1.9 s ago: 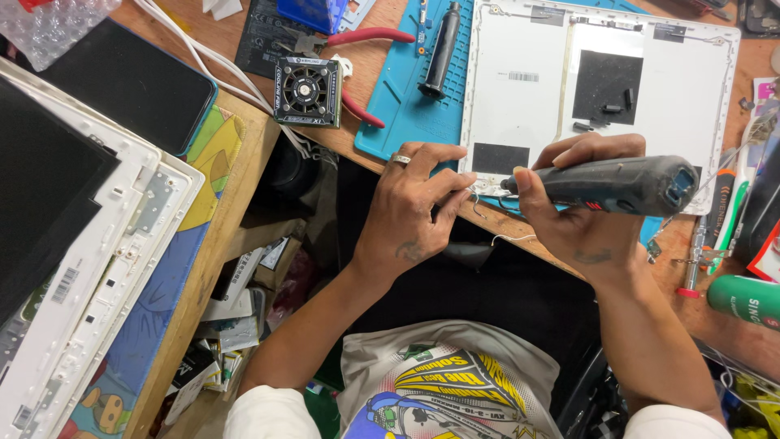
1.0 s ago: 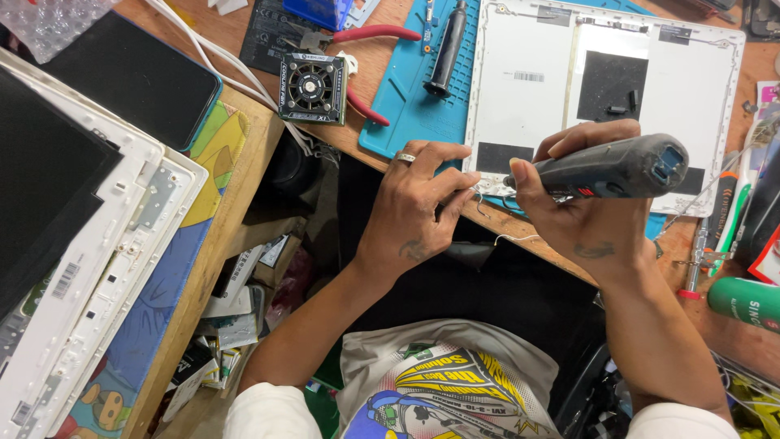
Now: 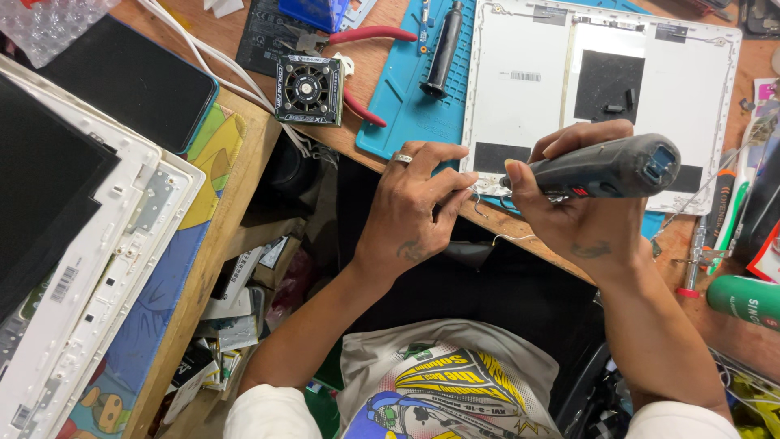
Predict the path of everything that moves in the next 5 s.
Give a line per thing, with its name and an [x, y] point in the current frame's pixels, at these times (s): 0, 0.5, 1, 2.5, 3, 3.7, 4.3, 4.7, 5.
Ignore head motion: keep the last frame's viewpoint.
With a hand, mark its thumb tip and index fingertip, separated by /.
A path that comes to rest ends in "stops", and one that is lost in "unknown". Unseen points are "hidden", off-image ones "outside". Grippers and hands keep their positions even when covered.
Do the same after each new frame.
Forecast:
dark grey cordless rotary tool: [597, 168] [599, 167] [600, 167] [603, 152] [651, 138] [725, 129] stops
right hand: [514, 170]/[565, 150] [516, 165]/[568, 149] [512, 167]/[566, 148] [510, 151]/[566, 131] [549, 140]/[605, 121] [553, 137]/[648, 98] [554, 135]/[651, 88] [555, 137]/[655, 96] [557, 139]/[657, 93]

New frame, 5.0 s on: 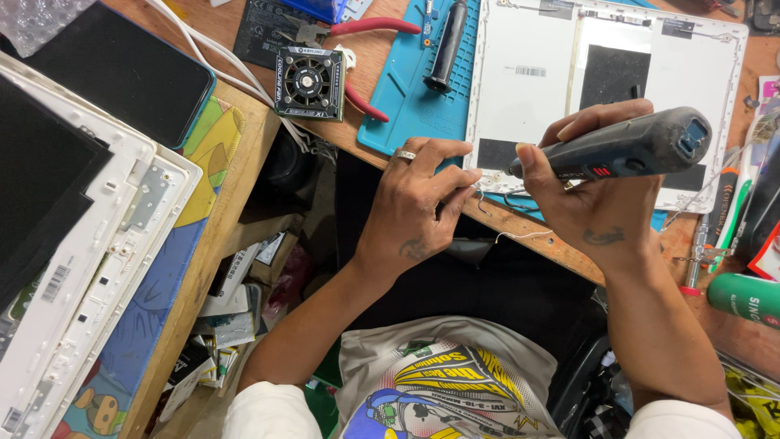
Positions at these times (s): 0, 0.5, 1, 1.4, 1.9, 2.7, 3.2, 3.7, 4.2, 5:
dark grey cordless rotary tool: [615, 149] [619, 150] [633, 152] [677, 200] [666, 228] [630, 176] stops
right hand: [525, 151]/[578, 126] [525, 150]/[579, 124] [541, 149]/[600, 126] [621, 201]/[651, 174] [591, 204]/[633, 194] [539, 176]/[581, 153] stops

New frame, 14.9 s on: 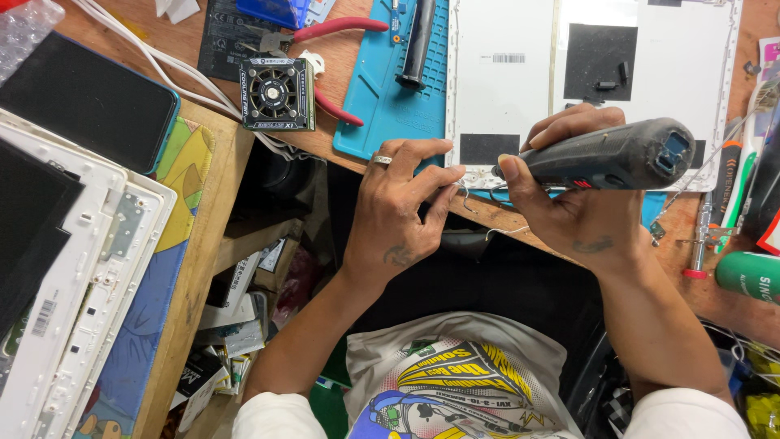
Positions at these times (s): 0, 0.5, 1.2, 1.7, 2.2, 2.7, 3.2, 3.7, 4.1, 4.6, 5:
dark grey cordless rotary tool: [596, 159] [654, 145] [618, 195] [604, 218] [491, 287] [475, 289] [478, 302] [472, 327] [466, 321] [468, 305] [469, 317]
thin white wire: [518, 230] [518, 230] [559, 241] [513, 241] [549, 243] [480, 214] [500, 212] [505, 232] [504, 223] [500, 238] [511, 226]
left hand: [454, 189]/[458, 173] [452, 189]/[458, 165] [569, 279]/[564, 264] [522, 279]/[504, 263] [459, 284]/[467, 250] [496, 288]/[484, 261] [501, 284]/[491, 273] [500, 300]/[494, 291] [496, 296]/[486, 288] [509, 297]/[480, 279] [498, 295]/[490, 291]
right hand: [504, 166]/[541, 143] [553, 148]/[596, 126] [653, 215]/[613, 155] [712, 241]/[609, 173] [579, 357]/[506, 258] [501, 227]/[500, 194] [531, 185]/[515, 185] [514, 225]/[519, 219] [529, 211]/[514, 200] [512, 224]/[517, 228] [549, 194]/[522, 202]

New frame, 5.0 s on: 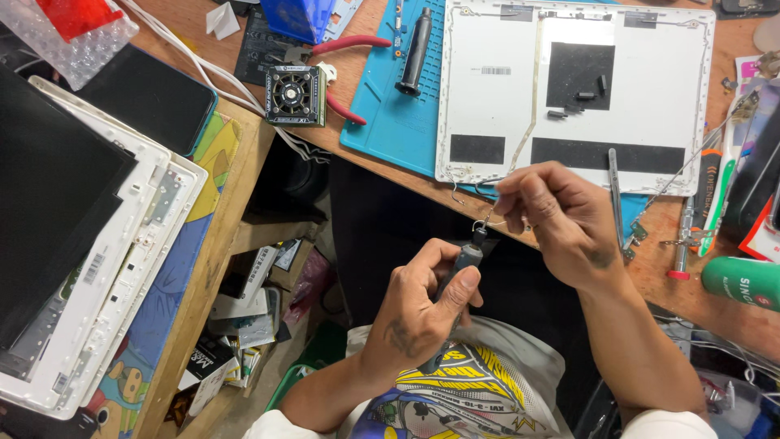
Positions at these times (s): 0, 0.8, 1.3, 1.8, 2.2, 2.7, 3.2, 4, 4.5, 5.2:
dark grey cordless rotary tool: [451, 293] [440, 272] [565, 263] [658, 182] [635, 162] [629, 153] [625, 162] outside hidden hidden
thin white wire: [494, 215] [522, 215] stops
left hand: [476, 270]/[473, 273] [445, 261]/[448, 245] [529, 264]/[521, 224] [469, 161]/[465, 160] [472, 164]/[463, 163] [453, 172]/[466, 165] [448, 177]/[467, 165] [444, 173]/[470, 175] [444, 161]/[442, 149] [408, 139]/[406, 161]
right hand: [527, 185]/[505, 194] [538, 249]/[523, 234] [587, 296]/[571, 242] [685, 192]/[650, 172] [646, 167]/[616, 154] [617, 161]/[617, 140] [604, 168]/[610, 146] [575, 11]/outside unknown

